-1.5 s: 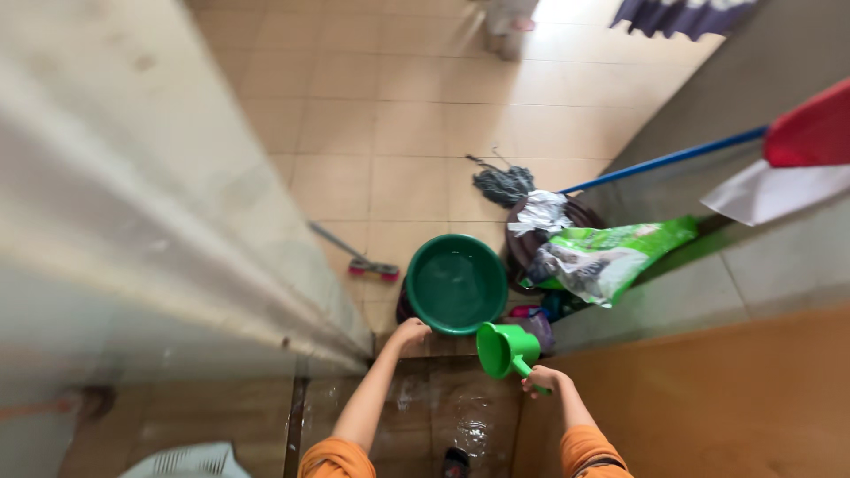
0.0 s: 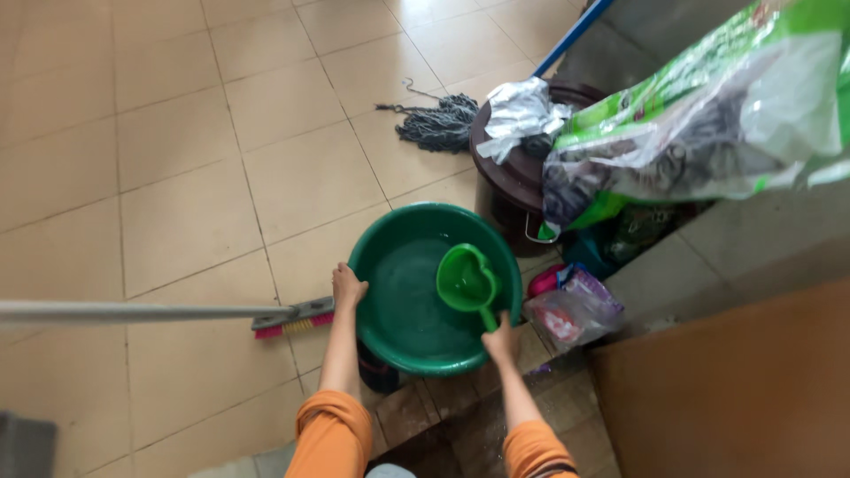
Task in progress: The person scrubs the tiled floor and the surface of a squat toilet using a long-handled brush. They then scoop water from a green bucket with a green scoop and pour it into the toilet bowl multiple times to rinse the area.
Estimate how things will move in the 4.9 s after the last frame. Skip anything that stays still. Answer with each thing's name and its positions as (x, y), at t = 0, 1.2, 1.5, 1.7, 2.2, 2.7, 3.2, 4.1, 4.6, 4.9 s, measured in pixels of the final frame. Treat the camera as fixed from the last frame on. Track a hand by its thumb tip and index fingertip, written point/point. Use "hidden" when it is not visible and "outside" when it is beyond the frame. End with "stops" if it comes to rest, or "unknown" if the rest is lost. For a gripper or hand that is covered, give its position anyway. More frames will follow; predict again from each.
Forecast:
dark green plastic basin: (433, 288) (440, 469) (438, 477) outside outside outside outside outside outside outside
bright green water scoop: (469, 281) (593, 419) (606, 417) (609, 421) outside outside outside outside outside outside
left hand: (366, 281)/(345, 264) (333, 340)/(312, 341) (323, 348)/(302, 347) (322, 350)/(301, 350) (332, 379)/(313, 376) (369, 398)/(350, 390) outside outside outside outside
right hand: (487, 329)/(499, 309) outside outside outside outside outside outside outside outside outside

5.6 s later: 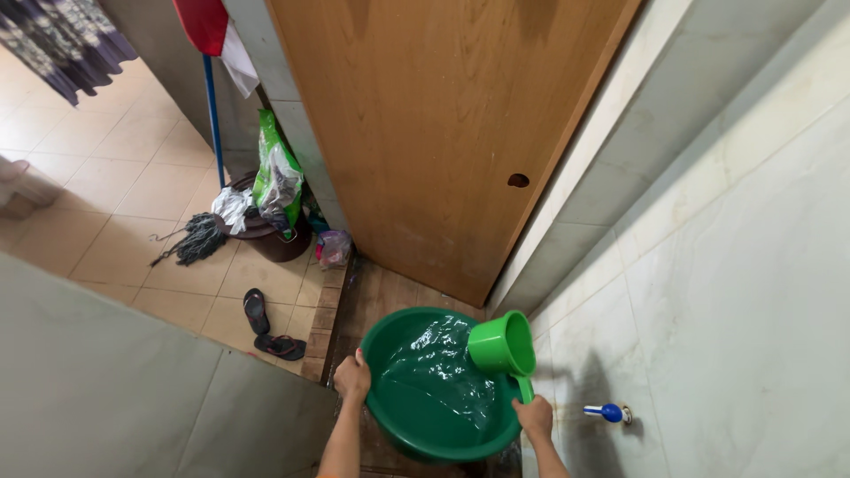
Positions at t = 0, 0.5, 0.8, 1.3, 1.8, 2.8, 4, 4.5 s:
dark green plastic basin: (441, 384) (418, 382) (410, 368) (413, 336) (420, 353) (490, 361) (490, 384) (490, 384)
bright green water scoop: (503, 347) (484, 319) (486, 321) (494, 313) (511, 311) (512, 342) (507, 393) (507, 393)
blue tap handle: (610, 413) (610, 413) (610, 413) (610, 413) (610, 413) (610, 413) (610, 413) (641, 452)
left hand: (360, 345)/(359, 362) (343, 341)/(331, 353) (338, 313)/(332, 325) (351, 265)/(349, 273) (348, 327)/(345, 332) (397, 336)/(402, 333) (390, 308)/(391, 306) (467, 244)/(467, 240)
right hand: (509, 394)/(524, 401) (489, 366)/(504, 372) (481, 354)/(488, 359) (481, 338)/(484, 342) (484, 335)/(485, 334) (524, 392)/(527, 380) (546, 359)/(568, 342) (636, 396)/(671, 402)

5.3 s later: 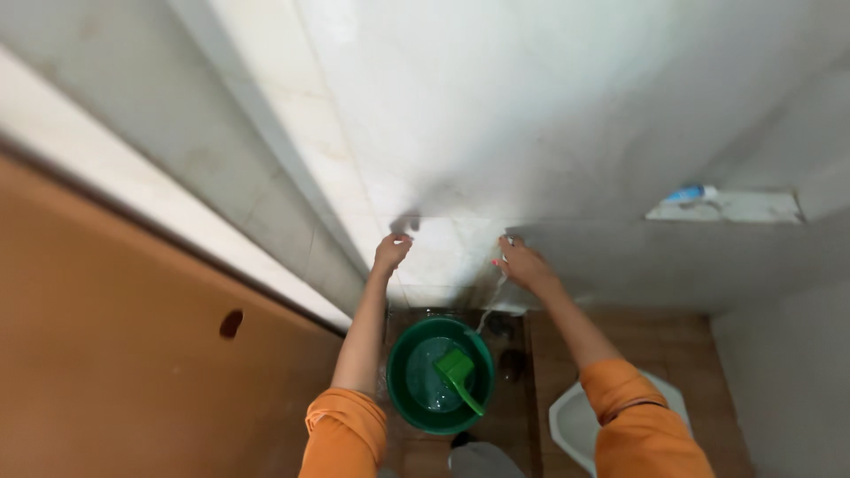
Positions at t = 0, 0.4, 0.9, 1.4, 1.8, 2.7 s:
dark green plastic basin: (440, 374) (440, 374) (460, 382) (460, 393) stops
blue tap handle: (510, 243) (541, 253) stops
left hand: (410, 242)/(407, 240) (435, 262)/(428, 255) (441, 340)/(432, 324) (461, 353)/(448, 353) (462, 343)/(451, 333) (529, 330)/(514, 308)
right hand: (496, 259)/(503, 241) (565, 252)/(563, 245) (521, 382)/(534, 391) (514, 389)/(525, 391) (517, 363)/(528, 356) (581, 383)/(584, 385)

